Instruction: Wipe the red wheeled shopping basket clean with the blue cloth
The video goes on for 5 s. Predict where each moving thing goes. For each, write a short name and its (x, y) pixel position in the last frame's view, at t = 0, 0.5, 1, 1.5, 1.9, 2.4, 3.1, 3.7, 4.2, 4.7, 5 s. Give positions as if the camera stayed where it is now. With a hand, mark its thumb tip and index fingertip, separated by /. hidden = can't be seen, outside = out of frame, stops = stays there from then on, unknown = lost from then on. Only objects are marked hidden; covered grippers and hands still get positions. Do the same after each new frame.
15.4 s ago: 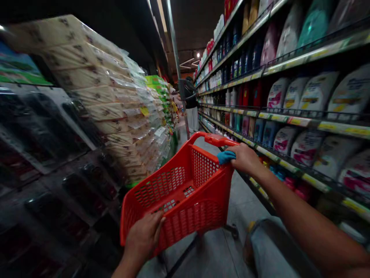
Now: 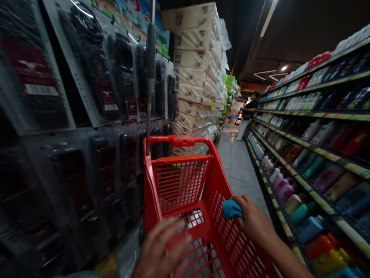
red wheeled shopping basket: (191, 212) (190, 206) (184, 193) (195, 201) (199, 203) (205, 199) (204, 207) (199, 204) (204, 207) (206, 211) (207, 211)
blue cloth: (232, 209) (211, 170) (171, 160) (177, 168) (201, 170) (194, 188) (190, 214) (203, 213) (195, 250) outside outside
left hand: (173, 232)/(175, 212) (157, 188)/(144, 168) (158, 198)/(146, 177) (167, 196)/(152, 174) (172, 192)/(157, 171) (172, 191)/(156, 171) (176, 195)/(158, 171) (176, 194)/(155, 172) (188, 232)/(193, 237) (192, 233)/(194, 237) (193, 233)/(195, 236)
right hand: (241, 214)/(231, 202) (218, 172)/(214, 168) (179, 164)/(174, 156) (182, 177)/(181, 163) (195, 180)/(201, 168) (190, 198)/(195, 186) (194, 214)/(192, 212) (202, 226)/(201, 221) (203, 263)/(199, 250) outside outside

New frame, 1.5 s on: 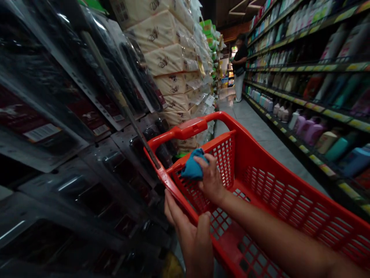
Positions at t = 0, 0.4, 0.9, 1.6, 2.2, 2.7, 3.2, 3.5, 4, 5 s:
red wheeled shopping basket: (237, 201) (244, 200) (248, 192) (253, 203) (247, 206) (259, 209) (262, 213) (265, 212) (268, 214) (257, 201)
blue cloth: (193, 165) (221, 154) (219, 174) (227, 202) (241, 195) (250, 236) outside (335, 269) outside hidden
left hand: (198, 209)/(166, 191) (203, 203)/(171, 185) (202, 201)/(170, 185) (211, 204)/(172, 183) (212, 207)/(169, 191) (257, 259)/(267, 265) (262, 256)/(268, 261) (263, 256)/(268, 258) (264, 261)/outside outside
right hand: (204, 172)/(196, 158) (219, 167)/(221, 152) (220, 187)/(220, 172) (232, 200)/(228, 197) (245, 209)/(241, 204) (265, 248)/(254, 235) outside outside outside unknown

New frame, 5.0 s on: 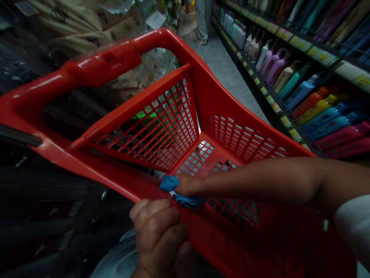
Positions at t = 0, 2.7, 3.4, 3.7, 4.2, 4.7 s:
red wheeled shopping basket: (194, 154) hidden (210, 177) (201, 180) (240, 191) (235, 171)
blue cloth: hidden (252, 155) outside (317, 232) (255, 195) (262, 181)

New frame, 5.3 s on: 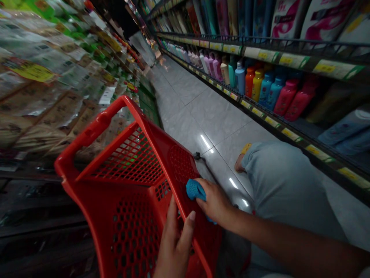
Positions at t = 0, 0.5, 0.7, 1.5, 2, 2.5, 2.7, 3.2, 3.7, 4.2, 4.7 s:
red wheeled shopping basket: (147, 197) (148, 191) (148, 189) (143, 181) (141, 180) (142, 185) (141, 184) (144, 182) (148, 183) (151, 176) (143, 178)
blue cloth: (196, 191) (189, 183) (194, 181) (192, 165) (194, 168) (203, 163) (186, 169) (187, 164) (196, 160) (205, 156) (202, 161)
right hand: (199, 196)/(191, 181) (191, 186)/(183, 169) (191, 179)/(191, 163) (190, 154)/(187, 149) (192, 162)/(193, 153) (201, 162)/(202, 150) (185, 164)/(187, 151) (185, 170)/(187, 156) unknown

